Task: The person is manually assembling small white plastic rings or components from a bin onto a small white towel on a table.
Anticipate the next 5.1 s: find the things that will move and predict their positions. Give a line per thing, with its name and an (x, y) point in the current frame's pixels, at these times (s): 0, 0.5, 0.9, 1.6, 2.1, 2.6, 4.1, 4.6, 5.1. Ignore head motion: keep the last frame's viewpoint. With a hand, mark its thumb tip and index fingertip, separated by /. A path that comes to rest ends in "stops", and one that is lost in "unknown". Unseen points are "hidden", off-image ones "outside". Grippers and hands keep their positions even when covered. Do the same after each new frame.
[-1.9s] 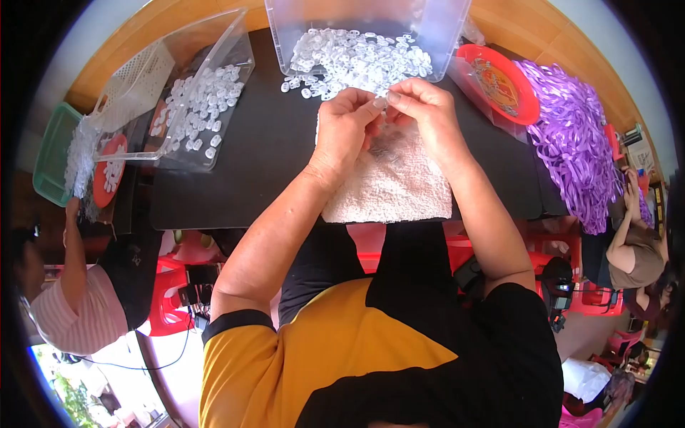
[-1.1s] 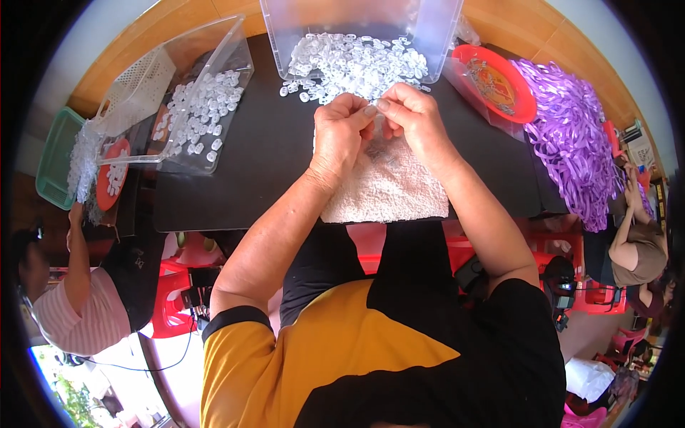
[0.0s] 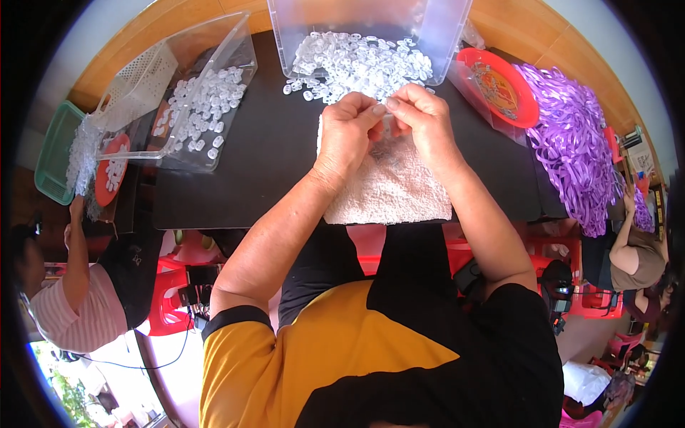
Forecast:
small translucent white plastic clip: (384, 106) (387, 103) (389, 103) (448, 119) (457, 132) (454, 132) (452, 130) (407, 119) (400, 116)
left hand: (383, 107)/(382, 115) (380, 102)/(380, 113) (379, 102)/(380, 111) (377, 101)/(379, 107) (381, 104)/(382, 110) (378, 106)/(379, 110) (393, 121)/(395, 114) (409, 135)/(407, 116) (406, 131)/(399, 115)
right hand: (388, 101)/(391, 110) (399, 89)/(390, 106) (392, 93)/(391, 104) (450, 117)/(457, 117) (459, 131)/(468, 132) (455, 129)/(464, 131) (449, 128)/(456, 139) (407, 118)/(410, 130) (409, 109)/(409, 127)

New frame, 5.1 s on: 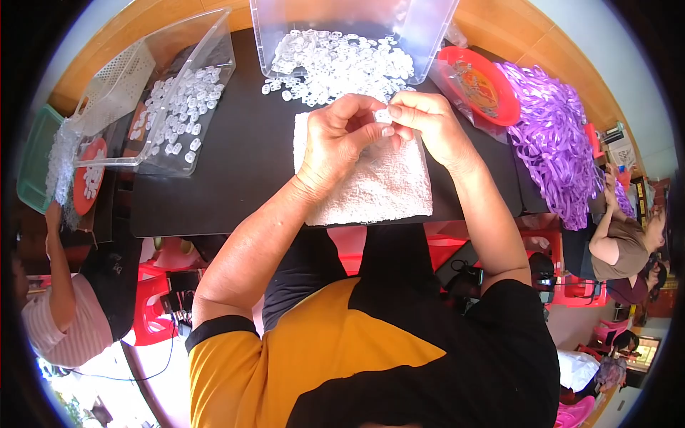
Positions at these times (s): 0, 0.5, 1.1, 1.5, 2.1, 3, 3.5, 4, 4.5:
small translucent white plastic clip: hidden hidden hidden hidden hidden (390, 125) (392, 118) (368, 110) (362, 106)
left hand: (388, 131)/(380, 114) (384, 129)/(381, 114) (143, 53)/(139, 50) (225, 58)/(216, 53) (339, 119)/(340, 109) (337, 121)/(338, 112) (362, 107)/(365, 115) (357, 105)/(362, 109) (356, 98)/(356, 106)
right hand: (391, 108)/(391, 126) (389, 106)/(383, 120) (387, 114)/(388, 113) (381, 125)/(383, 118) (380, 98)/(373, 95) (394, 125)/(391, 125) (395, 122)/(395, 117) (375, 113)/(373, 103) (369, 111)/(367, 98)

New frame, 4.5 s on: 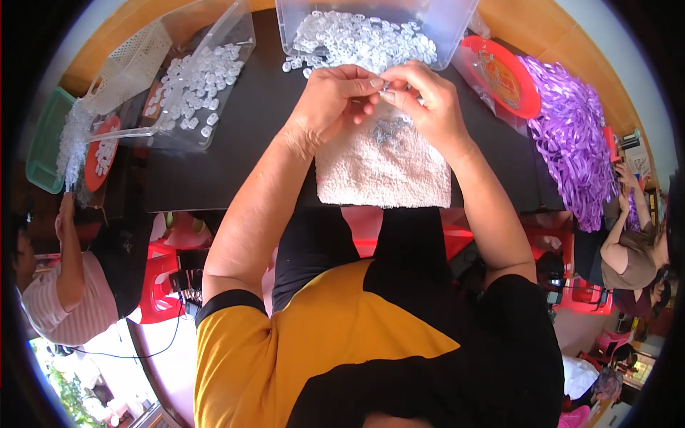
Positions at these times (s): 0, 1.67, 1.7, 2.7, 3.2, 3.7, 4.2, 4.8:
small translucent white plastic clip: (385, 87) hidden hidden hidden hidden hidden (362, 78) (378, 78)
left hand: (379, 78)/(379, 86) (384, 90)/(383, 93) (383, 91)/(382, 93) (341, 63)/(344, 65) (313, 57)/(320, 57) (321, 59)/(324, 60) (354, 67)/(356, 71) (368, 77)/(369, 80)
right hand: (392, 93)/(390, 79) (434, 139)/(432, 137) (431, 141)/(430, 139) (357, 105)/(351, 104) (377, 98)/(375, 95) (353, 103)/(349, 100) (376, 87)/(373, 81) (388, 75)/(382, 68)

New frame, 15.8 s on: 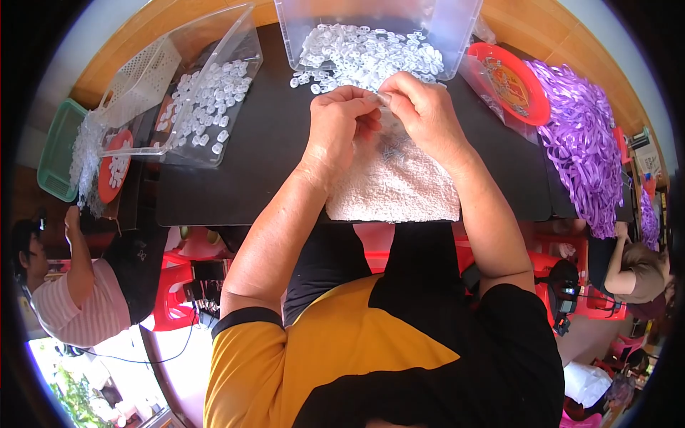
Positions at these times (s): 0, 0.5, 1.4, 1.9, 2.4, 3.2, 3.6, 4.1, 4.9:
left hand: (371, 99)/(375, 99) (371, 99)/(375, 99) (371, 100)/(376, 101) (371, 99)/(378, 102) (370, 100)/(379, 103) (372, 99)/(378, 102) (370, 97)/(377, 101) (360, 88)/(368, 93) (351, 85)/(358, 90)
right hand: (390, 96)/(387, 91) (389, 96)/(387, 92) (390, 96)/(386, 92) (389, 97)/(388, 96) (390, 101)/(391, 101) (390, 97)/(386, 95) (393, 94)/(392, 94) (393, 93)/(394, 92) (388, 117)/(379, 116)

